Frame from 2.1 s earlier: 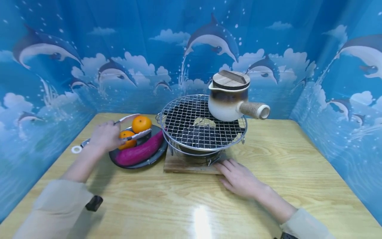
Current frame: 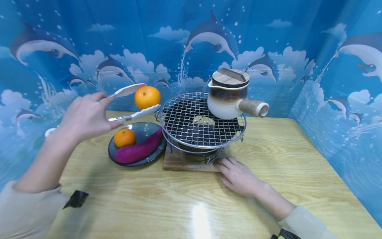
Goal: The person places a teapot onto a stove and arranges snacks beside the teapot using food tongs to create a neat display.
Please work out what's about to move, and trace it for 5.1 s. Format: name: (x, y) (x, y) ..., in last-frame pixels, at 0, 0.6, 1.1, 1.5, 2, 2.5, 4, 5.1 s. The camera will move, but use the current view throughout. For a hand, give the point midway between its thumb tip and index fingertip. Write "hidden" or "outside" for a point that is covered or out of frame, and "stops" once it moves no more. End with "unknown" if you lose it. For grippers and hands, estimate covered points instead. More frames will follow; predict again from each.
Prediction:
metal tongs with white tips: (121, 119) (131, 122) (145, 128) (153, 131) (163, 134) (174, 135) (189, 137) (190, 137)
orange: (147, 98) (164, 100) (180, 108) (190, 112) (200, 116) (212, 118) (226, 123) (226, 123)
left hand: (118, 113) (130, 116) (146, 121) (154, 124) (165, 125) (177, 125) (192, 127) (193, 129)

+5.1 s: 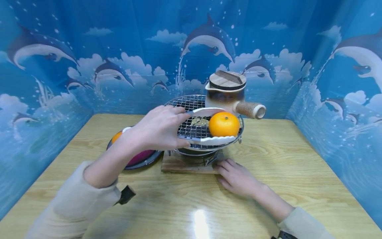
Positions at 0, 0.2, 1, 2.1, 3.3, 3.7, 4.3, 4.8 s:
metal tongs with white tips: (187, 139) (187, 140) (187, 140) (173, 133) (128, 121) (117, 122) (110, 133) (105, 143)
left hand: (190, 131) (190, 132) (191, 130) (171, 122) (125, 113) (110, 115) (105, 136) (100, 147)

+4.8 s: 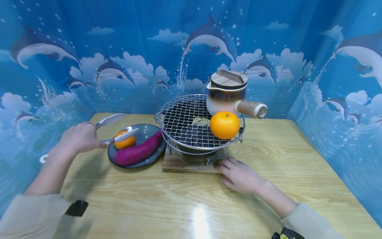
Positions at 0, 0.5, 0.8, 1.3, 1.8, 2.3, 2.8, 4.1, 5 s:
metal tongs with white tips: (107, 141) (104, 148) (104, 148) (103, 150) (104, 151) (105, 150) (104, 149) (100, 139) (102, 131)
orange: (124, 140) (124, 140) (124, 140) (124, 140) (124, 140) (125, 137) (126, 135) (127, 123) (133, 115)
left hand: (102, 145) (98, 151) (98, 152) (98, 151) (99, 153) (100, 152) (101, 150) (98, 135) (100, 127)

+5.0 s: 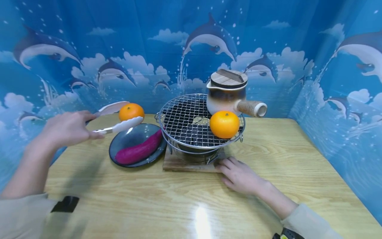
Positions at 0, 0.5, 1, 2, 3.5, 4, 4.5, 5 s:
metal tongs with white tips: (102, 131) (104, 130) (106, 129) (116, 129) (137, 134) (142, 137) (144, 138) (146, 138)
orange: (131, 114) (136, 112) (140, 109) (155, 109) (181, 121) (187, 124) (189, 126) (190, 126)
left hand: (101, 127) (102, 125) (105, 122) (118, 121) (141, 128) (146, 131) (148, 132) (150, 132)

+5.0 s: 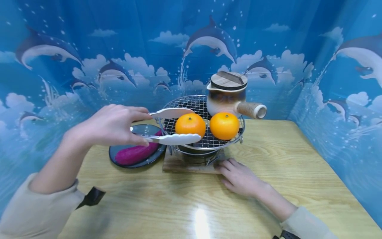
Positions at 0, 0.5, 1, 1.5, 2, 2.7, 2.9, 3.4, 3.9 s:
metal tongs with white tips: (146, 138) (149, 139) (151, 140) (151, 140) (148, 140) (126, 130) (119, 130) (111, 130) (116, 132)
left hand: (151, 133) (154, 133) (156, 135) (156, 135) (153, 131) (132, 120) (124, 119) (116, 129) (118, 137)

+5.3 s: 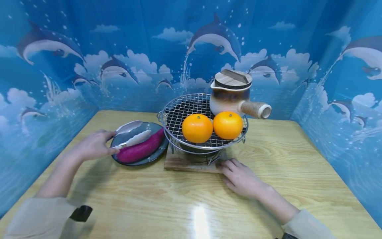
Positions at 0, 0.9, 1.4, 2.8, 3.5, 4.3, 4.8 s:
metal tongs with white tips: (117, 147) (116, 155) (115, 159) (114, 159) (112, 155) (111, 146) (106, 142)
purple sweet potato: (143, 149) (143, 149) (143, 147) (141, 144) (140, 139) (141, 129) (138, 122)
left hand: (118, 142) (119, 151) (116, 154) (114, 157) (111, 151) (111, 140) (107, 136)

